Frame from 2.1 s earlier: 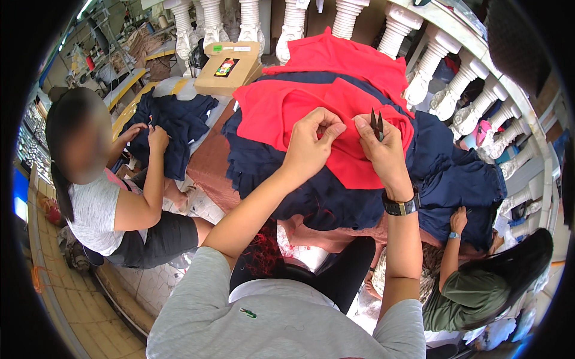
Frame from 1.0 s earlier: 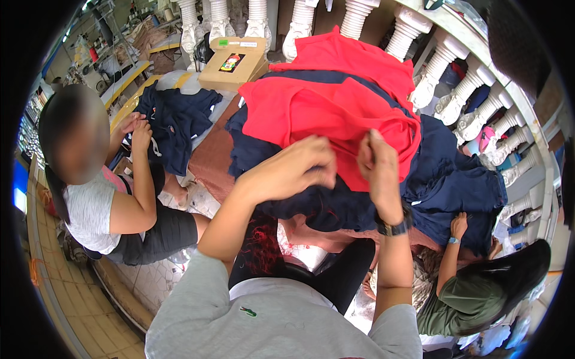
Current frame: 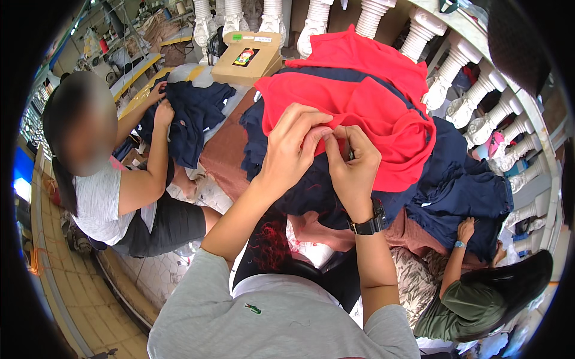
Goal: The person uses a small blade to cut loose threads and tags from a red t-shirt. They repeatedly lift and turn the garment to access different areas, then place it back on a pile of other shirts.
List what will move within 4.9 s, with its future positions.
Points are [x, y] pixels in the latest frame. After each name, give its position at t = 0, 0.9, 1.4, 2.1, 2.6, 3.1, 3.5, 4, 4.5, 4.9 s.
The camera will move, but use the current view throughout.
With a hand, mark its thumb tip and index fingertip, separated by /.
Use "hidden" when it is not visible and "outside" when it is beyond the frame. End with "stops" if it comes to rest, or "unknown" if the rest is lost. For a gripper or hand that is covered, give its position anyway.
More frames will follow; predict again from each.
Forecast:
red t-shirt: [350, 121] [342, 126] [358, 91] [362, 142] [353, 140] [344, 150] [354, 150] [350, 148] [338, 141] [337, 138]
small black thread snips: [348, 150] [422, 195] hidden hidden hidden [399, 246] [384, 245] [414, 238] [372, 225] [343, 210]
left hand: [322, 128]/[328, 118] [258, 132]/[252, 125] [198, 39]/[211, 33] unknown
right hand: [329, 138]/[334, 132] [401, 174]/[421, 170] [505, 123]/[506, 129] [485, 39]/[493, 41] [421, 194]/[420, 194] [381, 235]/[391, 226] [370, 229]/[394, 219] [399, 216]/[403, 215] [355, 214]/[363, 208] [351, 191]/[332, 209]

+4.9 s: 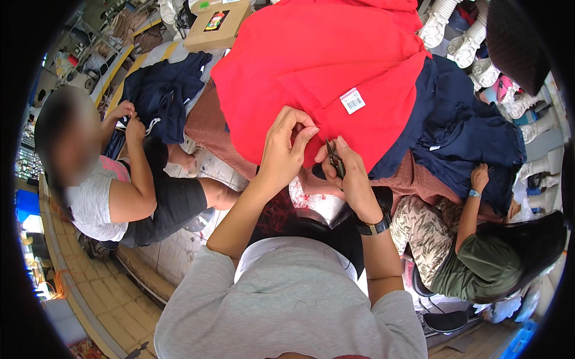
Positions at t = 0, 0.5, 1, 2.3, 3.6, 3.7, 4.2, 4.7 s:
small black thread snips: [335, 159] [332, 146] [343, 157] [361, 147] [409, 126] [413, 126] [411, 129] [407, 134]
left hand: [315, 128]/[310, 128] [317, 132]/[313, 134] [325, 138]/[313, 115] [312, 123]/[308, 118] [371, 112]/[368, 108] [362, 98]/[363, 98] [362, 113]/[359, 107] [352, 95]/[350, 104]
right hand: [342, 136]/[323, 159] [336, 124]/[325, 150] [353, 136]/[334, 163] [344, 132]/[344, 122] [390, 111]/[391, 100] [394, 113]/[393, 102] [393, 114]/[392, 104] [400, 113]/[397, 107]

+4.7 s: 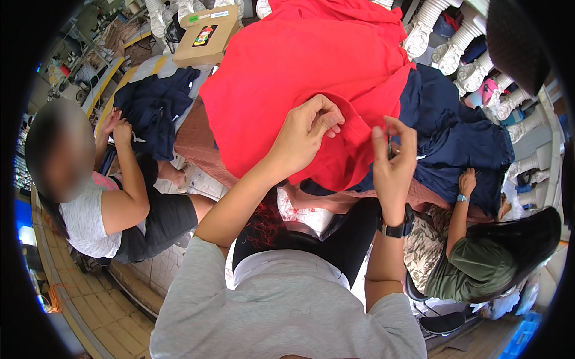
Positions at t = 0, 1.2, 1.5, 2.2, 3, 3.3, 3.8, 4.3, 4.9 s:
red t-shirt: [304, 92] [302, 92] [302, 92] [304, 96] [305, 93] [317, 98] [321, 95] [324, 88] [323, 94]
small black thread snips: [392, 148] [354, 159] [354, 157] [397, 139] [389, 131] [462, 111] hidden hidden [358, 139]
left hand: [337, 112]/[336, 121] [345, 138]/[345, 138] [343, 132]/[341, 130] [303, 230]/[310, 225] [339, 111]/[339, 100] [240, 61]/[238, 57] [249, 67]/[254, 56] [317, 124]/[310, 95] [322, 138]/[311, 115]
right hand: [385, 128]/[382, 122] [364, 141]/[343, 162] [365, 142]/[350, 164] [384, 127]/[377, 131] [380, 134]/[372, 129] [441, 91]/[448, 89] outside [387, 94]/[387, 73] [342, 138]/[340, 125]

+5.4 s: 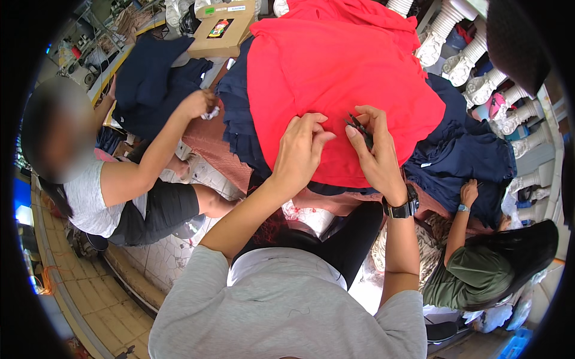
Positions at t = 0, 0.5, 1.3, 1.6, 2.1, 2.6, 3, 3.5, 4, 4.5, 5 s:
small black thread snips: [361, 131] [351, 134] [367, 127] [368, 134] [371, 132] [346, 138] [370, 135] [366, 179] [346, 177] [351, 180] [358, 179]
left hand: [328, 131]/[323, 128] [324, 126]/[323, 127] [333, 140]/[329, 138] [329, 138]/[328, 141] [340, 135]/[335, 132] [333, 143]/[334, 144] [314, 204]/[314, 197] [276, 208]/[274, 203] [308, 166]/[300, 157] [307, 173]/[298, 167] [309, 182]/[302, 177]
right hand: [352, 129]/[361, 109] [348, 136]/[351, 128] [358, 122]/[361, 117] [357, 135]/[359, 127] [358, 130]/[360, 124] [353, 142]/[352, 133] [360, 134]/[368, 128] [342, 171]/[349, 175] [326, 167]/[325, 170] [328, 169]/[336, 163] [336, 169]/[340, 155]

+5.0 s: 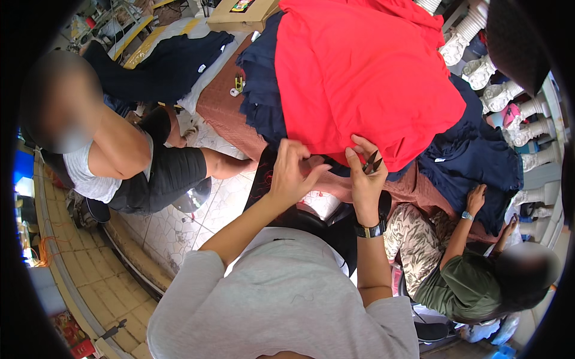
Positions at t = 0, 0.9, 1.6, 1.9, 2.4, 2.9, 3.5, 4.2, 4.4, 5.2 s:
small black thread snips: [371, 164] [387, 69] [356, 74] [349, 76] [364, 80] [412, 76] [385, 133] [397, 149] [402, 156] [450, 157]
left hand: [320, 163]/[314, 156] [323, 78]/[331, 65] [321, 68]/[321, 71] [321, 68]/[322, 73] [326, 65]/[328, 68] [279, 125]/[277, 127] [289, 113]/[285, 98] [305, 171]/[295, 154] [339, 176]/[333, 169] [283, 96]/[266, 88]
right hand: [349, 152]/[355, 138] [366, 74]/[369, 64] [354, 79]/[357, 70] [349, 80]/[352, 76] [355, 84]/[355, 77] [396, 72]/[400, 64] [354, 124]/[362, 115] [375, 133]/[374, 127] [386, 140]/[386, 134] [426, 137]/[434, 133]

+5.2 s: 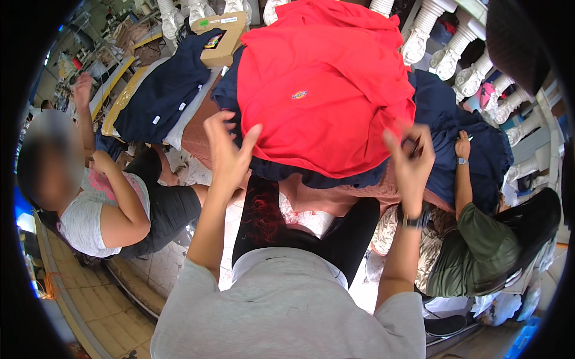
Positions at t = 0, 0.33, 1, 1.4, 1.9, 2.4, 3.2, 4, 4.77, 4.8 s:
red t-shirt: [325, 99] [319, 95] [311, 97] [302, 104] [313, 100] [318, 102] [261, 73] [283, 119] [272, 54] [268, 54]
left hand: [249, 124]/[233, 119] [210, 145]/[207, 133] [230, 109]/[227, 113] [189, 120]/[196, 124] [240, 135]/[227, 133] [231, 131]/[219, 128] [94, 106]/[108, 78] [155, 77]/[185, 64] [85, 21]/[92, 8] [84, 22]/[90, 9]
right hand: [386, 135]/[393, 129] [421, 107]/[423, 103] [305, 61]/[300, 56] [243, 64]/[231, 66] [251, 31]/[249, 28] [301, 13]/[302, 6] outside outside/[421, 4] unknown

